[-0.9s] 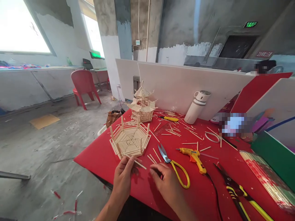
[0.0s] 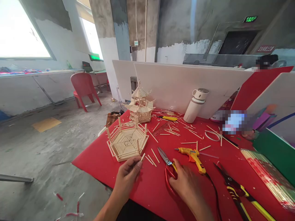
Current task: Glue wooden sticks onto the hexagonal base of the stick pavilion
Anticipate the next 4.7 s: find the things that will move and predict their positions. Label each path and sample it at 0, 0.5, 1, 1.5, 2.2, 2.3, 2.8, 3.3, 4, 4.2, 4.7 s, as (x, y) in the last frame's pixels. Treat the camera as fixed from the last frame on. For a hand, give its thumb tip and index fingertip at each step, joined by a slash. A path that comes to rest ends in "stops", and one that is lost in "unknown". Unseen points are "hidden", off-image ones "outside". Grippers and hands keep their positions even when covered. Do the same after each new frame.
short wooden stick: (142, 159) (149, 161) (149, 169) (153, 171) (156, 167) (154, 164) (143, 172) (131, 160) (129, 155) stops
scissors with red and yellow handles: (170, 166) (168, 178) (167, 183) (168, 184) (174, 188) (170, 192) (185, 179) (182, 177) stops
left hand: (142, 162)/(143, 160) (150, 166)/(151, 162) (155, 173)/(157, 181) (158, 172)/(164, 179) (162, 167)/(159, 180) (162, 164)/(158, 177) (141, 163)/(138, 162) (126, 162)/(124, 161) (126, 156)/(127, 160) (126, 157)/(127, 160) (129, 157)/(128, 160)
right hand: (175, 175)/(174, 160) (164, 192)/(164, 165) (162, 195)/(160, 170) (170, 198)/(162, 173) (170, 196)/(163, 181) (167, 194)/(162, 184) (184, 186)/(184, 171) (134, 162)/(132, 165) (131, 154)/(131, 161) (131, 154)/(131, 162) (167, 157)/(165, 155)

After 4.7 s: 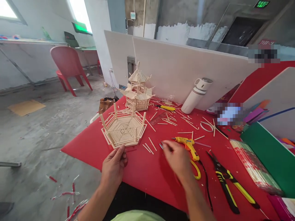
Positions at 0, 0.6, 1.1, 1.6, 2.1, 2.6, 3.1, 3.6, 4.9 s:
short wooden stick: (126, 145) (125, 148) (122, 151) (119, 150) (118, 151) (118, 151) (118, 151) (118, 151) (126, 147)
yellow hot glue gun: (189, 145) (187, 145) (148, 149) (138, 147) (138, 147) (136, 147) (136, 147) (136, 148) (155, 144)
left hand: (126, 146)/(124, 149) (125, 148)/(124, 151) (123, 149)/(125, 155) (122, 149)/(126, 154) (122, 149)/(124, 155) (122, 149)/(125, 155) (122, 149)/(125, 155) (122, 149)/(125, 154) (126, 146)/(128, 153)
right hand: (165, 147)/(163, 145) (190, 152)/(189, 152) (146, 161)/(150, 156) (137, 151)/(143, 147) (138, 152)/(143, 149) (138, 152)/(143, 150) (139, 152)/(143, 150) (139, 152)/(143, 150) (157, 149)/(161, 146)

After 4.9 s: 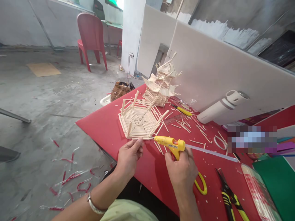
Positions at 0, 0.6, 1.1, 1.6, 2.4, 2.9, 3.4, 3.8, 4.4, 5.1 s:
yellow hot glue gun: (174, 145) (173, 145) (173, 145) (177, 148) (192, 147) (195, 150) stops
right hand: (173, 151)/(177, 149) (173, 151)/(176, 149) (173, 151)/(176, 152) (170, 150)/(179, 150) (183, 148)/(181, 153) (143, 141)/(141, 144) (143, 138)/(142, 142) stops

